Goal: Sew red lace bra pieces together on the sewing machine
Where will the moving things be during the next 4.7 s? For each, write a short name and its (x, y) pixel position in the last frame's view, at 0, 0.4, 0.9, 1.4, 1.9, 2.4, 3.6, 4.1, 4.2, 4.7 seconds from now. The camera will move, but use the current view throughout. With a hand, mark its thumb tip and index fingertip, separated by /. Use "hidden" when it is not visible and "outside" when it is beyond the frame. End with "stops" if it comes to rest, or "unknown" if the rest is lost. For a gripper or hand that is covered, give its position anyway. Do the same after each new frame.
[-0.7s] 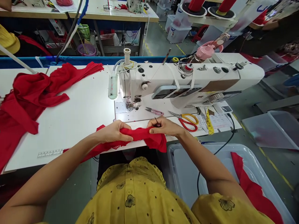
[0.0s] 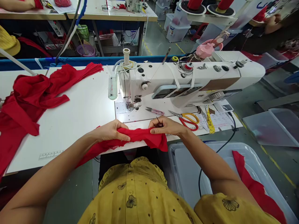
red lace bra: (136, 136) (134, 136) (106, 171) (126, 146) (127, 123) (127, 124) (127, 123) (126, 119) stops
thin metal pick tool: (158, 121) (156, 121) (158, 131) (161, 141) (163, 150) hidden hidden (142, 127) hidden hidden
left hand: (133, 140)/(128, 141) (129, 141)/(125, 141) (92, 182)/(104, 171) (67, 135)/(80, 129) (107, 148)/(112, 140) (126, 140)/(127, 130) (134, 138)/(133, 128) (129, 128)/(131, 126) (126, 124)/(128, 124) (125, 125)/(124, 114)

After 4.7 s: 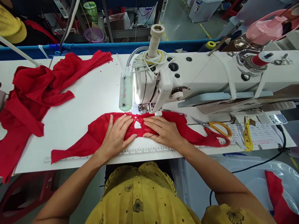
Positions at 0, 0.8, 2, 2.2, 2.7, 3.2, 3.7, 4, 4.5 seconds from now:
thin metal pick tool: hidden hidden hidden hidden hidden (164, 143) (166, 140) (168, 138) (153, 145)
right hand: (144, 135)/(143, 122) (145, 134)/(143, 122) (144, 135)/(144, 123) (144, 134)/(144, 123) (145, 134)/(144, 123) (158, 133)/(153, 131) (160, 125)/(150, 123) (166, 128)/(155, 125) (156, 135)/(145, 134)

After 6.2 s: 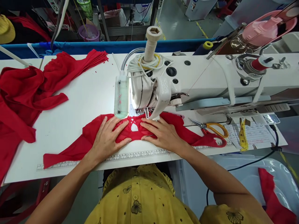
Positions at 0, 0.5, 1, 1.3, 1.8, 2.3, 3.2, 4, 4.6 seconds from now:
thin metal pick tool: hidden hidden hidden (152, 127) (148, 120) (146, 122) (146, 121) (149, 120) (148, 119)
left hand: (129, 137)/(127, 122) (129, 138)/(128, 122) (129, 138)/(128, 122) (127, 130)/(121, 113) (132, 135)/(119, 136) (129, 132)/(122, 132) (129, 131)/(123, 132) (128, 128)/(123, 128) (128, 126)/(123, 126)
right hand: (142, 138)/(141, 123) (142, 137)/(141, 123) (143, 138)/(141, 125) (145, 123)/(149, 116) (140, 129)/(139, 129) (135, 130)/(137, 129) (137, 130)/(136, 129) stops

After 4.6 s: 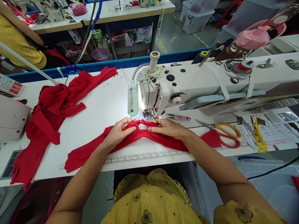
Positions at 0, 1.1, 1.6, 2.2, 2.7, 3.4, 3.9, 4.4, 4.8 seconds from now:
thin metal pick tool: (156, 120) (155, 122) (158, 139) (151, 138) hidden hidden (158, 149) (170, 155) (178, 157)
left hand: (138, 127)/(133, 128) (139, 128)/(134, 127) (135, 130)/(138, 126) (138, 133)/(137, 121) (138, 133)/(137, 121) (138, 136)/(136, 124) (137, 137)/(136, 127) (147, 152)/(148, 137) (142, 149)/(147, 139)
right hand: (147, 130)/(147, 130) (148, 129)/(153, 131) (155, 127)/(151, 125) (147, 137)/(145, 124) (147, 137)/(145, 125) (148, 138)/(145, 127) (153, 139)/(149, 133) (166, 144)/(159, 140) (171, 144)/(167, 139)

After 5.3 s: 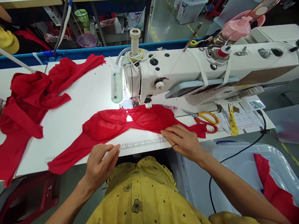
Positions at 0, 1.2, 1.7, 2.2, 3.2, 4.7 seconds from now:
red lace bra: (130, 118) (135, 168) (123, 164) (130, 129) stops
thin metal pick tool: (171, 147) (175, 201) (174, 170) (174, 157) hidden hidden
left hand: (116, 152)/(122, 146) (147, 171)/(144, 180) (82, 165)/(87, 151) (110, 151)/(116, 143) (121, 139)/(125, 129) (120, 143)/(125, 128)
right hand: (167, 135)/(162, 131) (145, 174)/(130, 172) (178, 150)/(176, 147) (166, 140)/(156, 138) (136, 138)/(132, 129) (140, 141)/(130, 129)

